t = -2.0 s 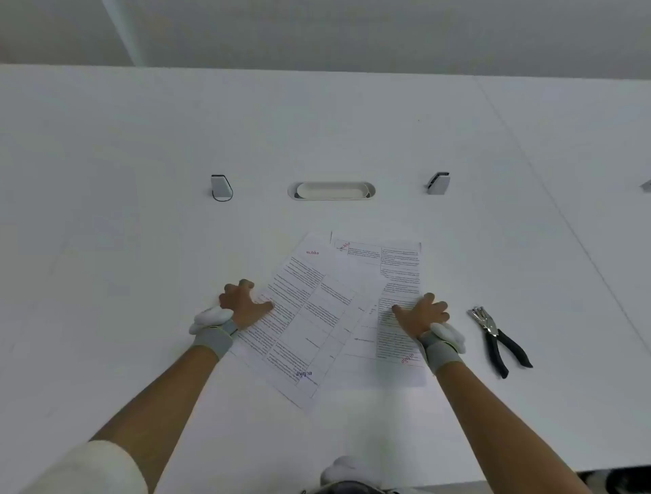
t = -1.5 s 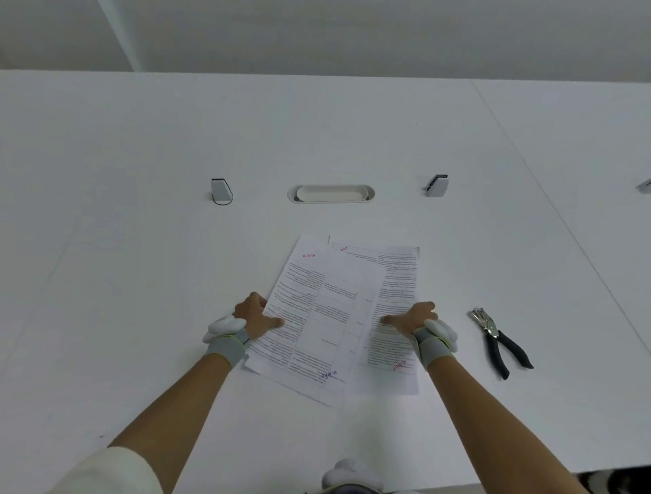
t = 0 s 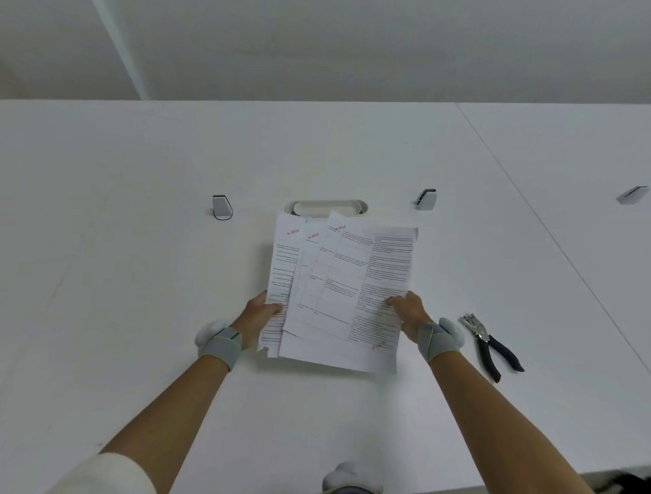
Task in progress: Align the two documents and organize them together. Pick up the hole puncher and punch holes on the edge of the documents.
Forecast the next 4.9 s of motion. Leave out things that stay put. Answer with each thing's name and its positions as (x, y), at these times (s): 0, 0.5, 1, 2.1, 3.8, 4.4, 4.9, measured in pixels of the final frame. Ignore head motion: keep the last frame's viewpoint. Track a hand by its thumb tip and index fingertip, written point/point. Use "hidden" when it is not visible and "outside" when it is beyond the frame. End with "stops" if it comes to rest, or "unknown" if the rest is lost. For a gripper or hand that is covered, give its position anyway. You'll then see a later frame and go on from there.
stack of printed paper documents: (339, 292) (335, 295) (340, 226) (347, 258) (345, 276) (341, 275) (335, 276)
left hand: (282, 307)/(284, 297) (295, 308)/(290, 299) (304, 248)/(296, 232) (324, 240)/(317, 224) (320, 254)/(317, 247) (317, 250)/(314, 241) (311, 253)/(311, 246)
right hand: (386, 304)/(386, 297) (371, 311)/(367, 297) (379, 255)/(379, 239) (371, 246)/(376, 228) (377, 279)/(374, 268) (459, 327)/(475, 311) (473, 348)/(481, 347)

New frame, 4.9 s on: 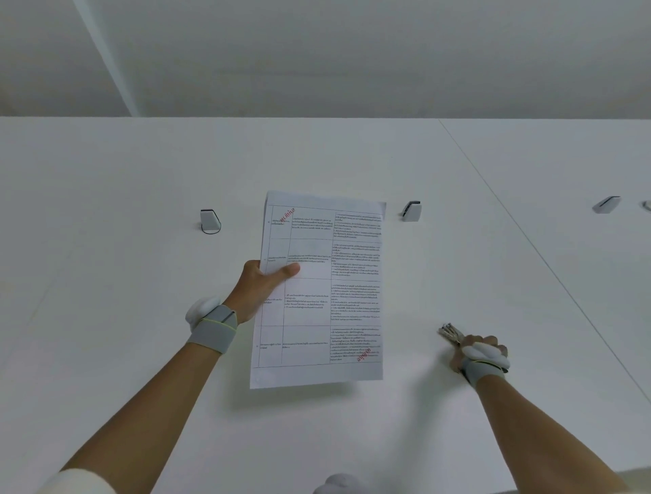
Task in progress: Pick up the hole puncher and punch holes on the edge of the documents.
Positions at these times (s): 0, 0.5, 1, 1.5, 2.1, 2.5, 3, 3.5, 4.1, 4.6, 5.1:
stack of printed paper documents: (320, 288) (308, 278) (281, 271) (282, 276) (286, 280) (285, 280) (279, 280) (280, 280) stops
black-handled metal hole puncher: (465, 345) (414, 290) (412, 281) (406, 286) (399, 286) (400, 285) (406, 289) (405, 290) (398, 286) (396, 285) (392, 287)
left hand: (296, 266)/(297, 258) (289, 255)/(290, 247) (283, 234)/(289, 225) (284, 242)/(289, 234) (289, 245)/(294, 237) (286, 245)/(291, 238) (280, 244)/(287, 235) (288, 247)/(290, 239) (287, 248)/(290, 245) (286, 249)/(291, 243) (286, 248)/(291, 239)
right hand: (459, 357)/(467, 355) (406, 299)/(403, 305) (399, 285)/(413, 294) (393, 293)/(409, 299) (381, 294)/(404, 297) (386, 293)/(404, 297) (394, 299)/(408, 303) (393, 299)/(409, 303) (385, 294)/(402, 299) stops

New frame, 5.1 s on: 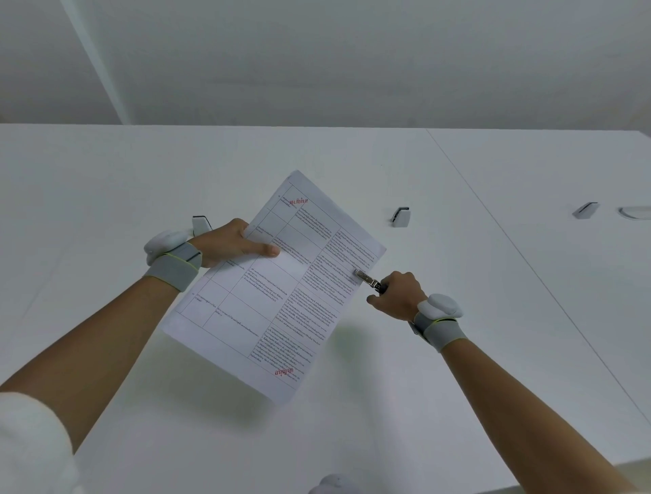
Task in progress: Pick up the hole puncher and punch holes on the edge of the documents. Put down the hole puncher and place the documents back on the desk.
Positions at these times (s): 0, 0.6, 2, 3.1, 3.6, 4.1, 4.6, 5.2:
stack of printed paper documents: (277, 284) (276, 284) (286, 265) (289, 253) (289, 252) (282, 260) (294, 281) (311, 298)
black-handled metal hole puncher: (381, 288) (379, 287) (372, 296) (357, 318) (358, 313) (399, 320) (429, 332) (437, 334)
left hand: (278, 252)/(283, 243) (277, 251)/(284, 242) (283, 237)/(282, 228) (275, 227)/(276, 220) (275, 226)/(276, 219) (264, 239)/(265, 231) (275, 257)/(276, 249) (291, 273)/(284, 272)
right hand: (371, 298)/(388, 302) (370, 295)/(388, 300) (360, 301)/(380, 308) (349, 324)/(367, 328) (350, 321)/(370, 321) (387, 318)/(406, 325) (420, 333)/(440, 334) (380, 277)/(373, 292)

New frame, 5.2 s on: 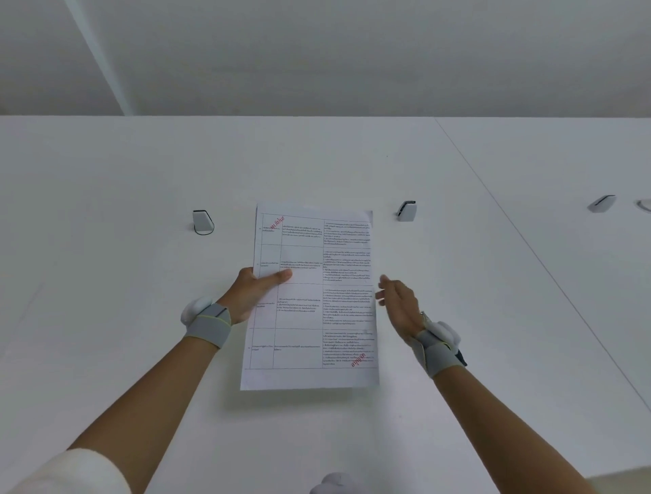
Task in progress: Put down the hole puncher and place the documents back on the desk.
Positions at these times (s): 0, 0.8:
stack of printed paper documents: (312, 296) (328, 326)
left hand: (292, 271)/(285, 269) (299, 318)/(295, 315)
right hand: (384, 275)/(376, 290) (366, 311)/(366, 315)

